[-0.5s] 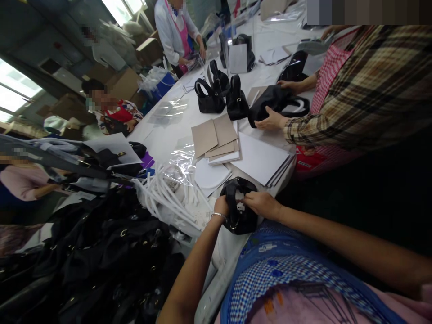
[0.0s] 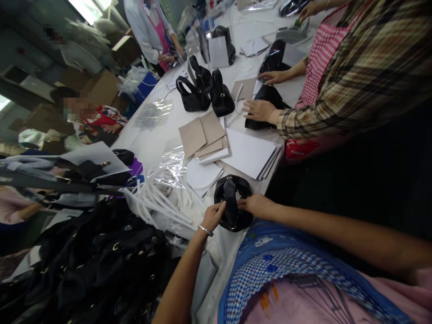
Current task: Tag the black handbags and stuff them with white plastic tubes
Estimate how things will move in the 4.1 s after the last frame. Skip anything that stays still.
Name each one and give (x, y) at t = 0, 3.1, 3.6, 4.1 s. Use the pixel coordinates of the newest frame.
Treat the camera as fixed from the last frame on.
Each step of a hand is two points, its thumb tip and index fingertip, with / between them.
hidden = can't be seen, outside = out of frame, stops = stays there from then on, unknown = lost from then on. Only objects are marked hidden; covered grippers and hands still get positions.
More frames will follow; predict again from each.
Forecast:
left hand: (224, 204)/(227, 210) (234, 200)/(234, 200) unknown
right hand: (245, 208)/(236, 211) (232, 194)/(230, 194) (242, 198)/(230, 191) (239, 200)/(232, 196)

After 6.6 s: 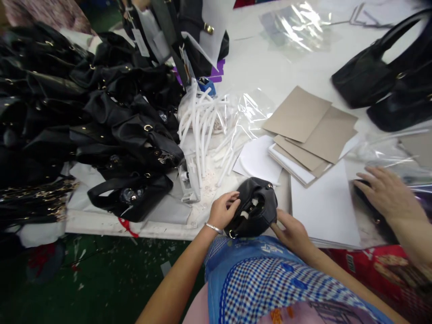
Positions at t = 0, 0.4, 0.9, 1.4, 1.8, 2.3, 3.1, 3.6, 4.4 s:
black handbag: (253, 209) (264, 210) (252, 212) (252, 212) (252, 212) (252, 212) (251, 216) (246, 213) (245, 211)
white plastic tube: hidden hidden hidden hidden (295, 224) (270, 270) (245, 280) (224, 255) (245, 236)
left hand: (240, 201)/(241, 193) (259, 197)/(261, 189) (219, 168)/(218, 163) (208, 156)/(205, 156) (245, 245)/(246, 231) (262, 277)/(267, 265) (253, 206)/(262, 206) (257, 202)/(266, 197) unknown
right hand: (270, 220)/(266, 213) (270, 221)/(271, 206) (282, 232)/(273, 225) (291, 243)/(281, 235) (278, 262)/(266, 224) (302, 253)/(290, 245) (263, 245)/(257, 241) (259, 239)/(253, 233) (267, 206)/(265, 200)

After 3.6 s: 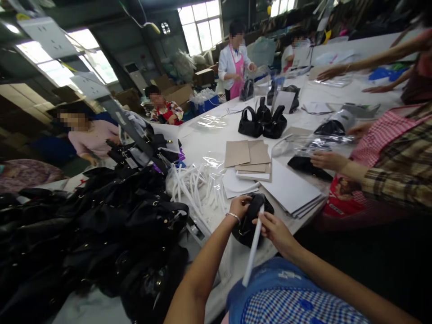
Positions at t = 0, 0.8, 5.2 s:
white plastic tube: (254, 246) (259, 228) hidden
right hand: (259, 214)/(257, 217) (253, 198)/(252, 198) unknown

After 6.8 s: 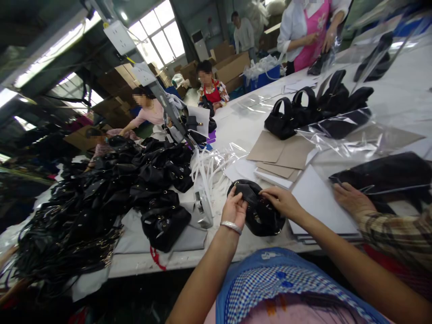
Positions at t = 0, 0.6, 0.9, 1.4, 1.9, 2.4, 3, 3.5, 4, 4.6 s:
black handbag: (258, 208) (259, 224) stops
white hang tag with string: hidden hidden hidden hidden hidden (208, 228) (212, 221) (233, 234) (216, 228) (208, 218)
left hand: (243, 196)/(237, 187) (224, 219)/(224, 220) (214, 232)/(214, 230) (215, 240)/(217, 236) (211, 234)/(213, 234) (207, 220)/(209, 218) (210, 222)/(214, 215) (228, 226)/(233, 223) (228, 238)/(234, 228) (213, 229)/(217, 234)
right hand: (265, 197)/(259, 196) (258, 211)/(254, 202) (255, 231)/(252, 215) (225, 253)/(225, 251) (215, 245)/(212, 228) (211, 231)/(211, 229) (217, 227)/(218, 227) (236, 218)/(237, 217) (219, 201)/(220, 202) (218, 193)/(219, 193)

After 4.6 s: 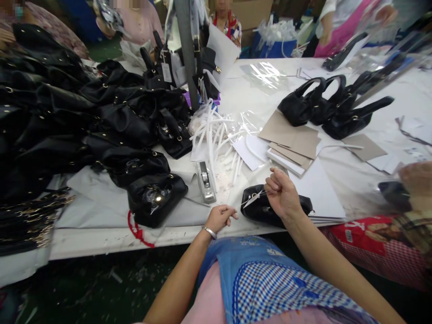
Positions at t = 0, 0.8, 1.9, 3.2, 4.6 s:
white hang tag with string: (252, 200) (273, 209) (257, 194) stops
left hand: (234, 209)/(235, 213) (250, 202)/(253, 193) (254, 195)/(256, 192) stops
right hand: (276, 171)/(273, 171) (279, 214)/(276, 212) (260, 197)/(260, 201) (264, 200)/(261, 196) (260, 198)/(261, 201)

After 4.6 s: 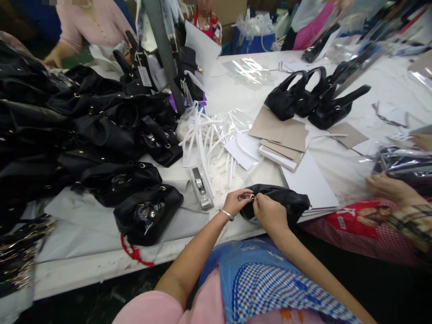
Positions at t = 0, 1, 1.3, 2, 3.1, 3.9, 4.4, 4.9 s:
white hang tag with string: (254, 197) (254, 197) (254, 197) (254, 220) (249, 226) (250, 221) stops
left hand: (253, 200)/(254, 193) (253, 201)/(253, 192) (252, 199)/(254, 192) (242, 206)/(244, 205) (253, 218)/(247, 219) (251, 215)/(248, 215) (254, 216)/(249, 215) (254, 216)/(250, 213)
right hand: (257, 200)/(258, 203) (257, 200)/(256, 199) (256, 199)/(256, 199) (259, 225)/(255, 211) (257, 221)/(254, 219) (255, 217)/(251, 219) (255, 221)/(253, 218) (256, 223)/(253, 221)

